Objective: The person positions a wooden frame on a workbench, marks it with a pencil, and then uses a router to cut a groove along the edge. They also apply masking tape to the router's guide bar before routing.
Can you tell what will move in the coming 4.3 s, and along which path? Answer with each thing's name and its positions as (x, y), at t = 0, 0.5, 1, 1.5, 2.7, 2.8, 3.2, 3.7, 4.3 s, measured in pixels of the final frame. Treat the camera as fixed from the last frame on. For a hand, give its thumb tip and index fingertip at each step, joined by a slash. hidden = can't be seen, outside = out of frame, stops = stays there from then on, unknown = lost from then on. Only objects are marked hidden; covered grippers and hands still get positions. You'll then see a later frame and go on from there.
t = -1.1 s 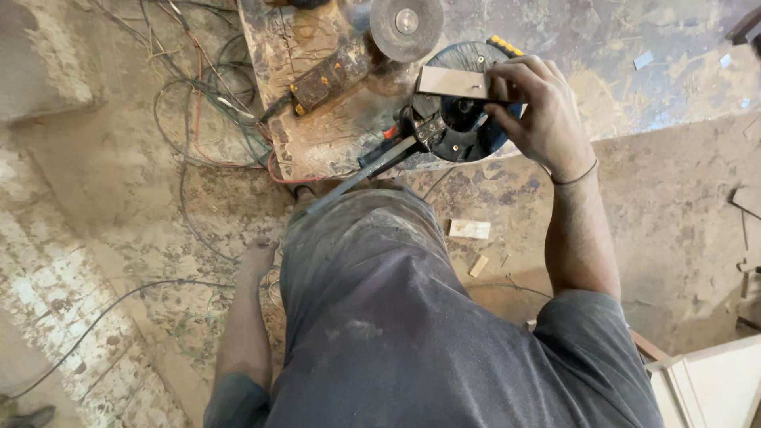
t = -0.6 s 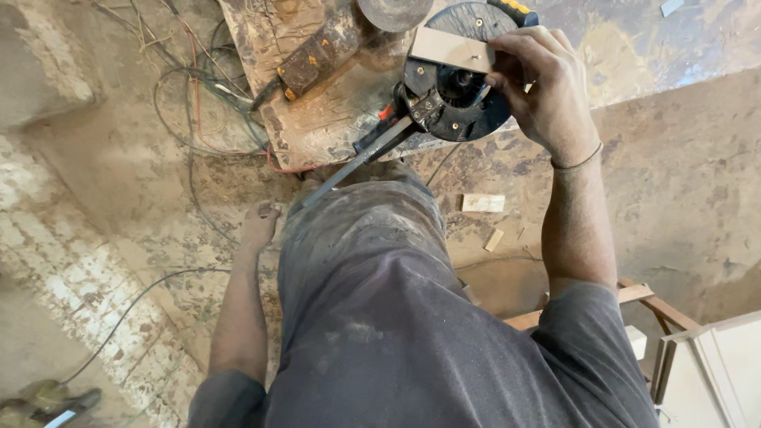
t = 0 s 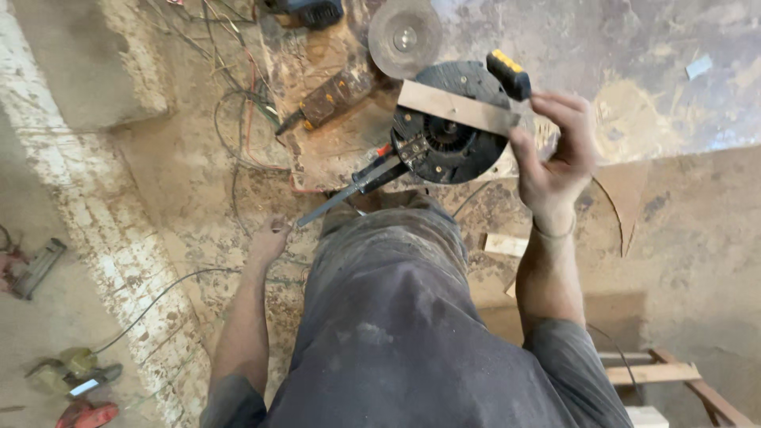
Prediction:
left hand: (294, 218)/(284, 212) (310, 228)/(300, 225) (304, 243)/(296, 235) (321, 232)/(318, 230) (295, 262)/(288, 261) (289, 285)/(284, 286) (216, 340)/(221, 342) (230, 359)/(243, 358) (166, 426)/(179, 417)
right hand: (514, 126)/(540, 102) (447, 422)/(499, 385) (316, 405)/(388, 352) (439, 205)/(453, 197) (341, 246)/(334, 243) (312, 230)/(308, 231) (170, 213)/(172, 214) (91, 327)/(95, 326) outside

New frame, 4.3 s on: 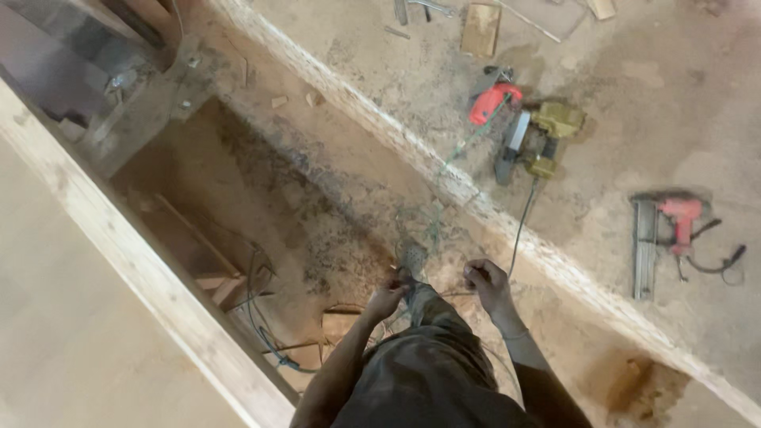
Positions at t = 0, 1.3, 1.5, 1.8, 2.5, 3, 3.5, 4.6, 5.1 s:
left hand: (416, 282)/(410, 281) (291, 151)/(299, 165) (352, 182)/(360, 195) (336, 178)/(341, 190) (331, 129)/(329, 139) (341, 138)/(339, 150) (345, 131)/(341, 146) (462, 322)/(470, 312) outside
right hand: (466, 266)/(464, 268) (325, 38)/(329, 41) (304, 25)/(307, 27) (325, 64)/(330, 68) (425, 23)/(432, 24) (434, 17)/outside (377, 17)/(380, 23) (289, 418)/(282, 424) outside

